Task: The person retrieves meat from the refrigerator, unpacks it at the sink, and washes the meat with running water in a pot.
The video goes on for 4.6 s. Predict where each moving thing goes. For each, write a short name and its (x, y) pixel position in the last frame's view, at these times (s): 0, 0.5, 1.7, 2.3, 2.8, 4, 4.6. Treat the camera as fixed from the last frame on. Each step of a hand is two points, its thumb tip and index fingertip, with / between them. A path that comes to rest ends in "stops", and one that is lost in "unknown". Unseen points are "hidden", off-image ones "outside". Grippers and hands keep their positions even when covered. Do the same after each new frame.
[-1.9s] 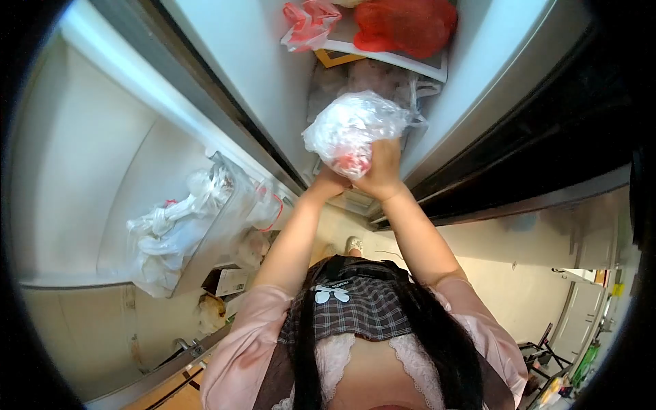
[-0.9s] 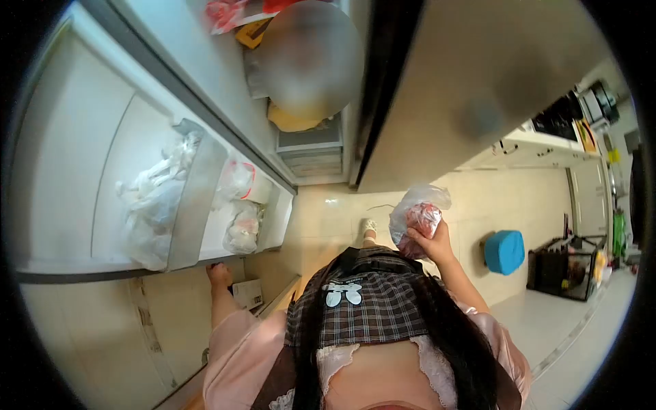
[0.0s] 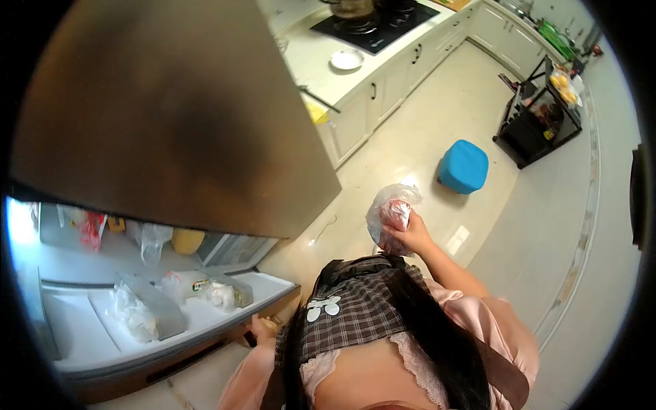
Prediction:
raw meat piece: (395, 223) (473, 200) (513, 69) (526, 47) (526, 29) (532, 30) (536, 35)
clear plastic bag: (393, 215) (475, 194) (515, 69) (527, 47) (526, 29) (535, 33) (538, 38)
small ginger piece: (269, 326) (370, 181) (485, 26) (503, 14) (487, 3) hidden hidden
refrigerator door with shelves: (164, 323) (173, 237) hidden hidden hidden hidden hidden
left hand: (253, 313)/(254, 314) (358, 168)/(361, 173) (478, 29)/(478, 32) (498, 19)/(498, 20) (483, 3)/(482, 4) (532, 29)/(531, 34) (538, 33)/(535, 38)
right hand: (385, 229)/(393, 206) (470, 193)/(476, 187) (515, 64)/(515, 69) (524, 44)/(529, 50) (524, 27)/(527, 29) (538, 33)/(535, 36) (559, 104)/(557, 104)

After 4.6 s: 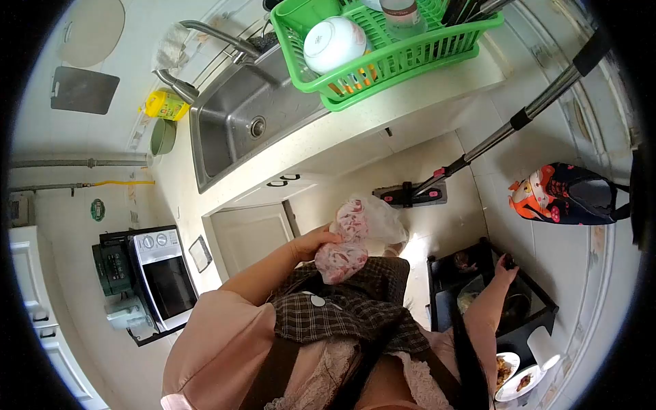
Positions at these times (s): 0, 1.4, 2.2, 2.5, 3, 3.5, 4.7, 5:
raw meat piece: (345, 243) (186, 165) (203, 163) (195, 149) (204, 140) (202, 153) (186, 197) (193, 192)
clear plastic bag: (359, 231) (186, 163) (200, 153) (187, 148) (197, 153) (198, 161) (190, 194) (201, 194)
small steel saucepan: hidden (246, 103) (249, 122) stops
left hand: (343, 238)/(353, 226) (173, 164)/(190, 154) (187, 165)/(200, 159) (177, 155)/(181, 158) (185, 173)/(181, 178) (185, 165)/(190, 165) (181, 205)/(189, 202) (190, 201)/(198, 194)
right hand: (517, 260)/(514, 258) (238, 154)/(244, 155) (243, 134)/(247, 125) (199, 147)/(204, 149) (200, 137)/(209, 135) (200, 146)/(209, 145) (174, 181)/(178, 184) (192, 180)/(198, 179)

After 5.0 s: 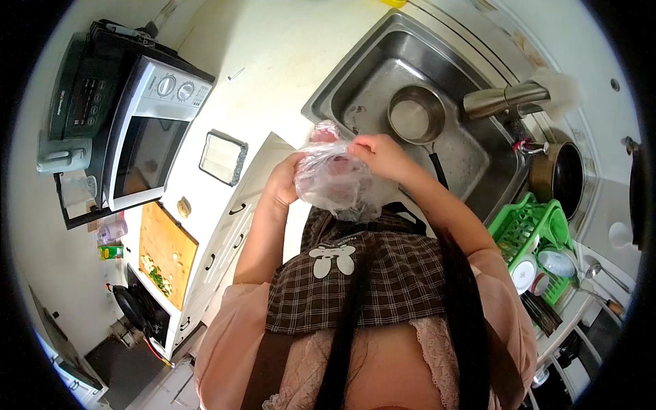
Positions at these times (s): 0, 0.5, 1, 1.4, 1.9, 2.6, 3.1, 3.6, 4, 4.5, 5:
raw meat piece: (328, 154) (320, 169) (331, 154) (342, 158) (346, 176) (382, 158) (391, 141) (394, 132) (400, 134) (407, 136) (407, 139)
clear plastic bag: (339, 178) (334, 174) (338, 168) (347, 158) (353, 173) (383, 163) (381, 125) (382, 128) (378, 134) (378, 149) (382, 140)
left hand: (309, 154)/(324, 152) (305, 160)/(309, 157) (315, 153)/(318, 141) (319, 136)/(322, 131) (330, 147)/(338, 147) (347, 145)/(356, 150) (346, 109)/(357, 109) (364, 108)/(372, 112) (370, 117)/(366, 115) (350, 113)/(360, 116) (353, 106)/(367, 107)
right hand: (351, 155)/(353, 152) (339, 157)/(346, 143) (338, 154)/(343, 125) (352, 139)/(349, 126) (360, 145)/(360, 140) (405, 172)/(406, 117) (391, 159)/(410, 115) (395, 146)/(409, 122) (407, 154)/(421, 120) (421, 150)/(418, 120) (409, 154)/(418, 124)

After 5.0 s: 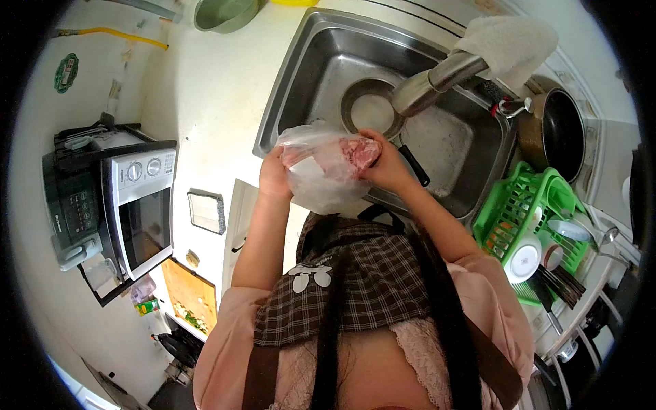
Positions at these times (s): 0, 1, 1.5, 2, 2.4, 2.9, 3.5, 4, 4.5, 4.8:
raw meat piece: (351, 156) (356, 153) (393, 142) (370, 110) (371, 110) (371, 112) (369, 112) (368, 108) (369, 107) (345, 144)
clear plastic bag: (323, 167) (334, 177) (325, 181) (295, 145) (275, 144) (280, 144) (279, 148) (285, 142) (282, 141) (314, 160)
left hand: (283, 144)/(300, 137) (305, 160)/(317, 156) (305, 178)/(300, 166) (257, 161)/(258, 156) (241, 165)/(247, 162) (247, 164)/(254, 160) (247, 169)/(251, 165) (250, 164)/(256, 159) (251, 164)/(258, 160) (299, 157)/(303, 152)
right hand: (356, 172)/(359, 135) (369, 164)/(375, 125) (402, 140)/(392, 128) (373, 110)/(392, 102) (371, 109)/(390, 103) (378, 109)/(388, 105) (367, 109)/(384, 98) (365, 101)/(395, 95) (374, 101)/(393, 100) (346, 139)/(359, 126)

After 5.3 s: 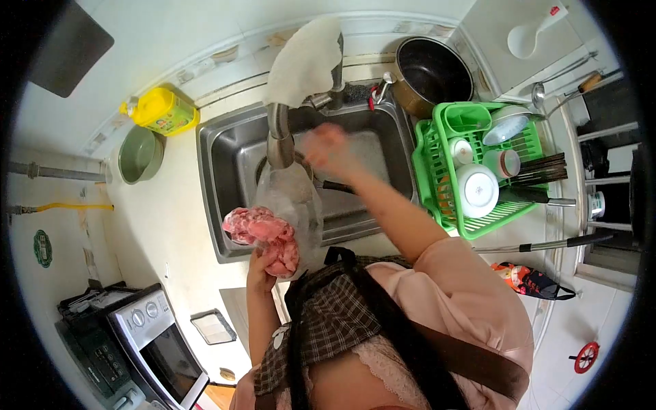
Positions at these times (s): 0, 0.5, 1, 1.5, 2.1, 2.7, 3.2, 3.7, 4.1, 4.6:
raw meat piece: (264, 236) (257, 247) (249, 251) (239, 259) (234, 262) (284, 210) (339, 169) stops
clear plastic bag: (289, 210) (280, 213) (273, 218) (258, 225) (249, 230) (269, 193) (242, 206) (234, 221) (244, 223) (236, 227)
large black pot: (432, 76) (434, 70) (418, 50) (399, 100) (349, 160) (344, 167) stops
steel faucet spout: (279, 131) (279, 131) (279, 131) (279, 131) (279, 131) (279, 131) (279, 131) (278, 132) (261, 120) (261, 120)
left hand: (272, 252)/(273, 231) (264, 264)/(265, 241) (253, 269)/(260, 248) (242, 279)/(245, 255) (238, 278)/(237, 258) (283, 225)/(283, 219) (239, 232)/(238, 227) (235, 245)/(231, 239) (235, 252)/(236, 243) (207, 246)/(209, 248)
right hand: (309, 140)/(310, 139) (415, 84)/(414, 77) (409, 92)/(401, 89) (401, 152)/(398, 140) (372, 183)/(374, 185) (290, 226)/(289, 198) (339, 169)/(351, 157) (281, 160)/(282, 124) (272, 158)/(273, 128) (244, 204)/(244, 191)

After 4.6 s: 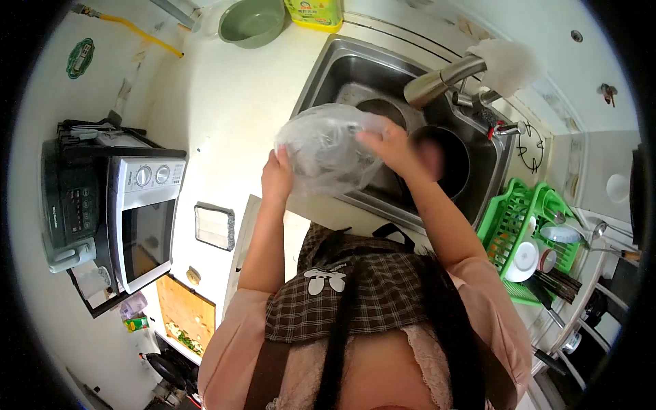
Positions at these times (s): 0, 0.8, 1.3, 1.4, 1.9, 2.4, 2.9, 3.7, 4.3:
clear plastic bag: (330, 150) (322, 120) (324, 103) (331, 114) (295, 132) (271, 166) (292, 159) (291, 172) (284, 175)
green plastic basin: (251, 22) (251, 22) (249, 67) (252, 79) (201, 77) (244, 133) (231, 155) (212, 122) (212, 122)
left hand: (283, 148)/(278, 150) (246, 56)/(236, 46) (221, 89)/(216, 90) (222, 103)/(220, 104) (177, 129)/(173, 122) (214, 161)/(210, 166) (205, 179)/(203, 178) (205, 151)/(198, 152) (248, 129)/(252, 124)
right hand: (361, 136)/(364, 124) (343, 118)/(353, 117) (348, 109)/(353, 113) (355, 120)/(361, 123) (322, 125)/(315, 130) (293, 128)/(285, 140) (296, 133)/(290, 147) (326, 154)/(321, 155) (322, 158)/(317, 159)

